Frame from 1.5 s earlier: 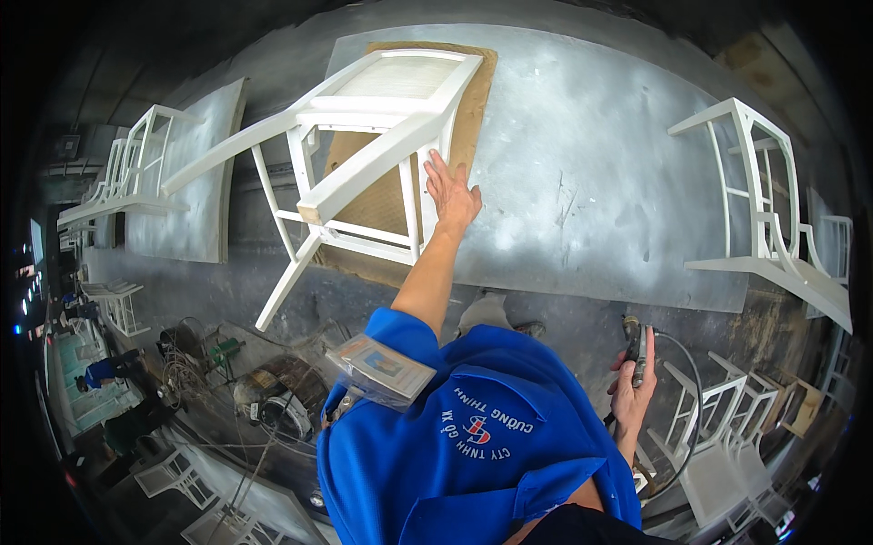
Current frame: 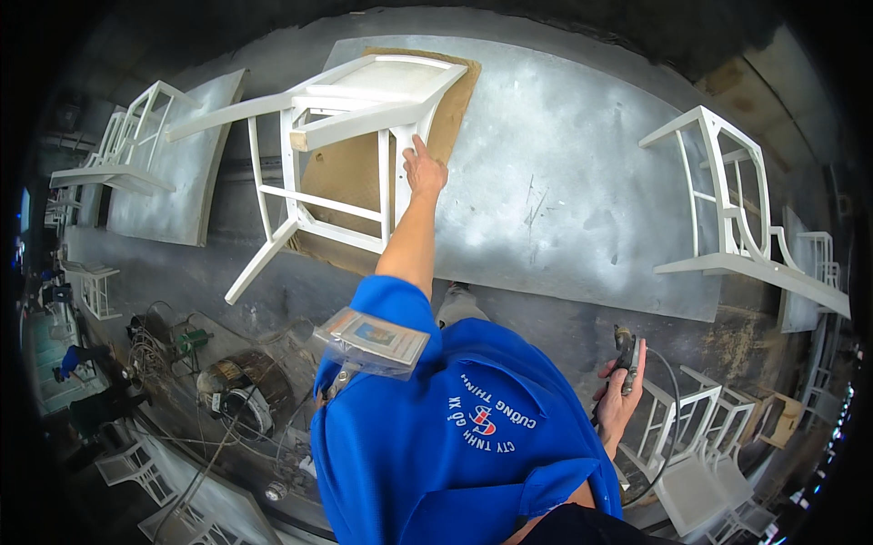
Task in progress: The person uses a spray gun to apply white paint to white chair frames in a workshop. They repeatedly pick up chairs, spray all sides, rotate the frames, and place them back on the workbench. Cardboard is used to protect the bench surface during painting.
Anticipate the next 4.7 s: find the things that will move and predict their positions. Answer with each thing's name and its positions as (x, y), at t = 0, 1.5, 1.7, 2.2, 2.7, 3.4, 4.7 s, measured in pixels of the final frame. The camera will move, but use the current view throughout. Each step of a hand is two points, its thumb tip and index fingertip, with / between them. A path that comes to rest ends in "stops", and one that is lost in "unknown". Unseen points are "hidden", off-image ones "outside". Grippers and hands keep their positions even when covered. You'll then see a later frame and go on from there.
white cane-back chair frame: (348, 150) (343, 174) stops
metal paint spray gun: (628, 357) (610, 355) (542, 378) (500, 401) (443, 374) (470, 330) (748, 296)
black spray hose: (677, 402) (684, 399) (658, 412) (608, 446) (592, 440) (649, 406) (728, 445)
left hand: (437, 164)/(412, 137) (491, 342)/(488, 329) (537, 402)/(549, 384) (426, 311)/(424, 304) (483, 448)/(506, 438) (522, 458)/(537, 444) (554, 456)/(555, 446)
right hand: (623, 363)/(645, 341) (604, 377)/(624, 329) (535, 400)/(546, 350) (486, 426)/(505, 376) (432, 392)/(436, 347) (453, 349)/(464, 291) (750, 319)/(766, 253)

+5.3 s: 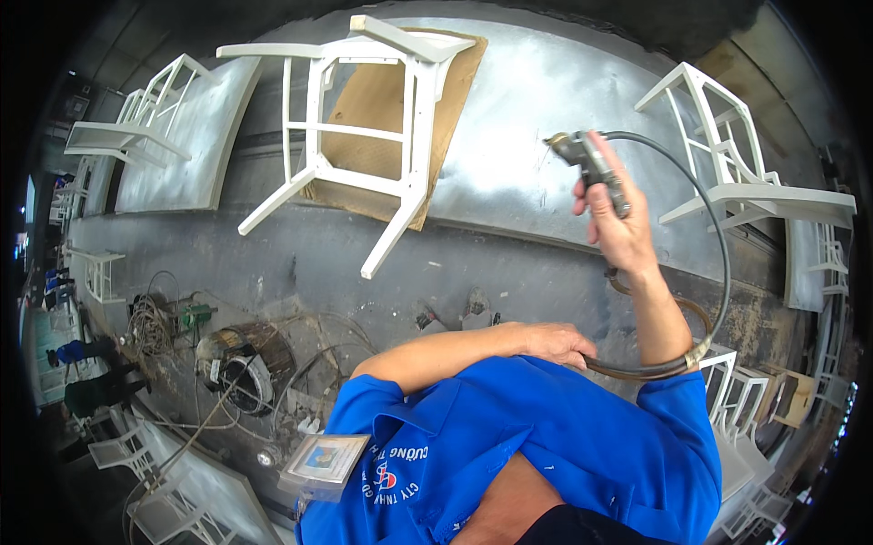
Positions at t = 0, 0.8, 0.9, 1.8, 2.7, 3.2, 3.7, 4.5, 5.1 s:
metal paint spray gun: (589, 163) (495, 164) (497, 157) (491, 210) (326, 113) (300, 70) (279, 154) (290, 219) (322, 234)
black spray hose: (724, 259) (667, 227) (670, 227) (668, 256) (425, 302) (371, 152) (282, 266) (278, 345) (306, 371)
left hand: (584, 369)/(589, 361) (574, 356)/(571, 349) (573, 356)/(570, 349) (539, 362)/(544, 354) (349, 359)/(364, 348) (310, 285)/(324, 276) (267, 312)/(281, 311) (234, 323)/(246, 322) (241, 322)/(253, 323)
right hand: (585, 184)/(588, 136) (484, 176)/(485, 151) (485, 167)/(487, 140) (478, 227)/(481, 187) (306, 127)/(336, 83) (280, 76)/(313, 54) (264, 158)/(294, 131) (276, 216)/(303, 200) (309, 230)/(340, 219)

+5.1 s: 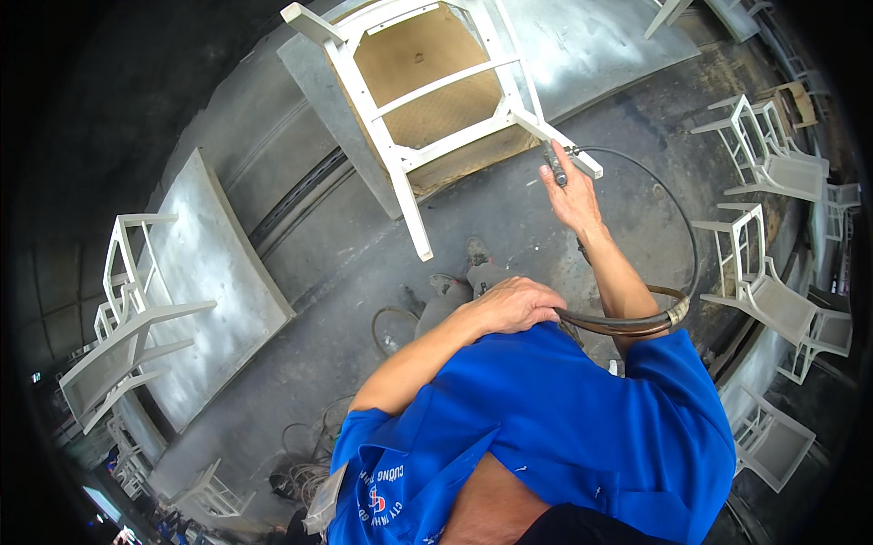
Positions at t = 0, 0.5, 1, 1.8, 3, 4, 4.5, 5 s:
metal paint spray gun: (554, 163) (442, 229) (311, 211) (298, 219) (286, 200) (255, 207) (300, 274) (283, 235)
black spray hose: (693, 245) (630, 293) (430, 319) (343, 359) (367, 357) (367, 401) (426, 441) (475, 407)
left hand: (554, 319)/(561, 307) (474, 333)/(485, 324) (341, 358)/(350, 349) (308, 359)/(318, 348) (315, 357)/(325, 349) (328, 373)/(341, 365) (341, 388)/(356, 382) (364, 385)/(379, 376)
right hand: (541, 167)/(554, 141) (433, 244)/(444, 201) (305, 218)/(318, 182) (282, 226)/(304, 192) (276, 207)/(293, 170) (243, 217)/(259, 171) (288, 283)/(313, 240) (279, 250)/(297, 195)

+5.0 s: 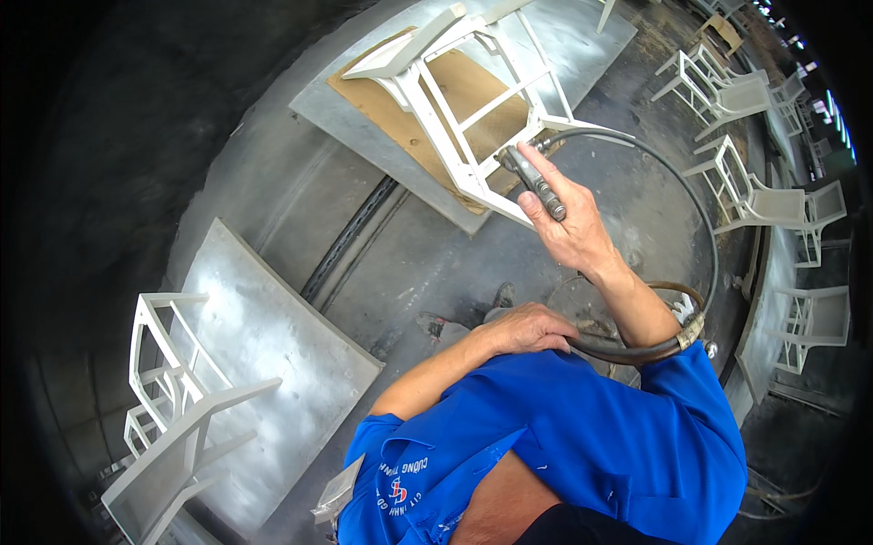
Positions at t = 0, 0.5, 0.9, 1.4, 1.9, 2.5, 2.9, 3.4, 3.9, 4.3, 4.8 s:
white cane-back chair frame: (471, 98) (471, 98) (471, 98) (471, 98) (469, 93) (468, 99) (446, 100) (464, 80) (468, 79) (469, 60) outside
metal paint spray gun: (531, 180) (576, 133) (551, 44) (637, 121) (663, 200) (696, 168) (715, 147) (715, 147) (715, 147) hidden hidden
black spray hose: (712, 245) (717, 212) (692, 150) (745, 187) (756, 204) (750, 145) (743, 108) (729, 65) (696, 46) (713, 84) (729, 127)
left hand: (566, 350)/(574, 337) (596, 318)/(601, 305) (601, 267)/(601, 254) (570, 246)/(569, 239) (534, 221)/(515, 230) (527, 239)/(515, 249) (537, 252)/(522, 260) (543, 259)/(532, 266) (399, 168)/(393, 176) (357, 61)/(336, 83) outside
right hand: (522, 199)/(524, 149) (565, 146)/(562, 107) (540, 50)/(539, 32) (629, 135)/(630, 99) (666, 217)/(663, 176) (709, 102)/(700, 85) (713, 63)/(692, 51) (628, 17)/(615, 27) (650, 72)/(623, 55) (660, 94)/(634, 72) (673, 56)/(669, 38)

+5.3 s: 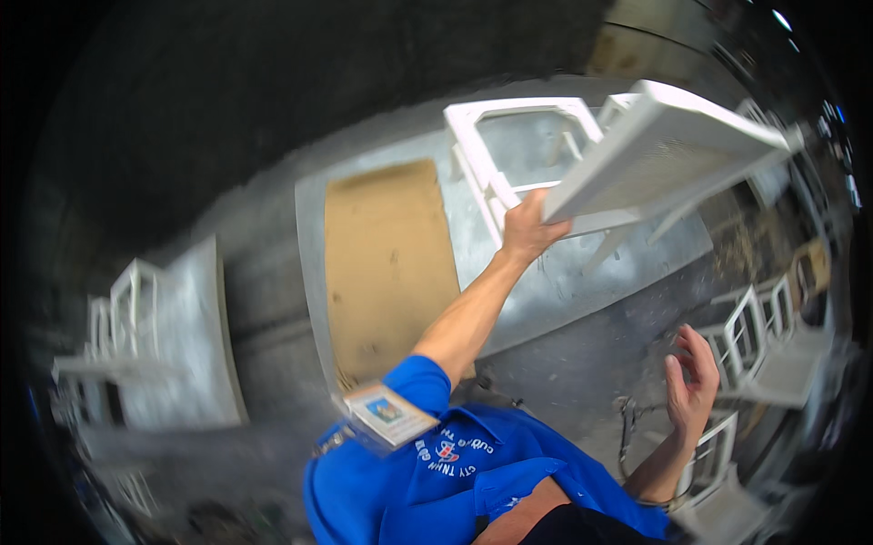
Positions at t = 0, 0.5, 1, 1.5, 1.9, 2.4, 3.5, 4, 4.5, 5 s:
white cane-back chair frame: (580, 170) (436, 191) stops
brown cardboard sheet: (391, 272) (388, 290) (390, 285) (251, 347) (175, 486) (151, 530) (88, 429) (102, 347) (133, 342) (127, 349)
left hand: (572, 219)/(555, 193) (437, 351)/(426, 363) (409, 357)/(417, 367) (247, 429)/(247, 423) outside outside (109, 465)/(109, 465) (104, 408)/(101, 407) (133, 414)/(123, 400) (54, 371)/(47, 369)
right hand: (674, 358)/(692, 325) (730, 277)/(745, 231) (672, 283)/(677, 243) (378, 311)/(362, 280) (231, 359)/(215, 341) (154, 377)/(146, 367) (128, 444)/(124, 437) (111, 413)/(106, 400) (107, 403)/(108, 389) (104, 402)/(103, 395)

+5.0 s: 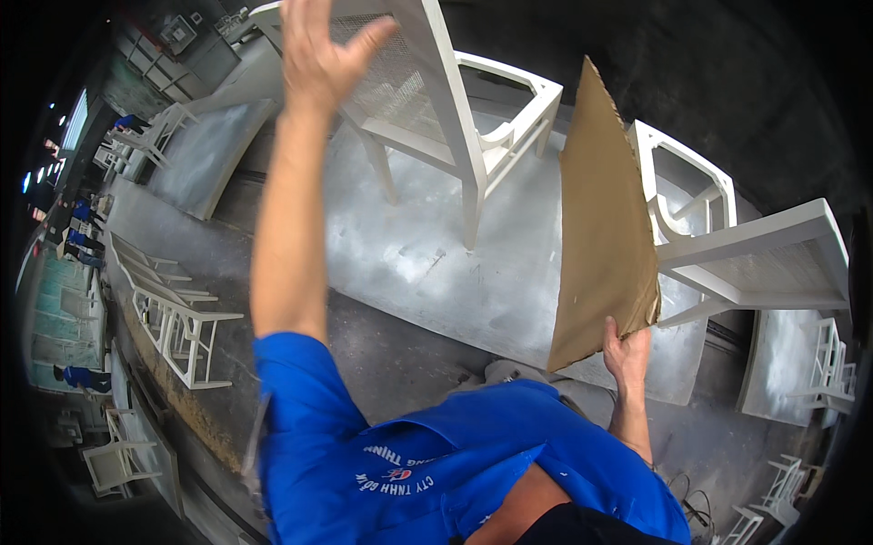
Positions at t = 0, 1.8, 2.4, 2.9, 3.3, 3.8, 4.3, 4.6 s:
metal paint spray gun: hidden hidden hidden hidden (507, 326) (512, 382) (604, 453) (667, 508)
black spray hose: hidden (471, 381) (463, 362) (478, 373) (530, 369) (519, 468) (467, 507) outside
brown cardboard sheet: (604, 225) (482, 225) stops
white cane-back armchair frame: (443, 116) (443, 116) (296, 165) (315, 153) stops
left hand: (376, 28)/outside (149, 188)/(140, 195) (176, 160)/(189, 150) (387, 335)/(404, 319) (425, 375)/(428, 369) (439, 434)/(453, 432) (474, 445)/(498, 448) (743, 329)/(769, 316)
right hand: (614, 320)/(619, 303) (368, 294)/(386, 256) (365, 281)/(373, 245) (398, 210)/(408, 187) (476, 329)/(494, 318) (507, 380)/(514, 384) (616, 443)/(615, 443) (664, 508)/(684, 510)

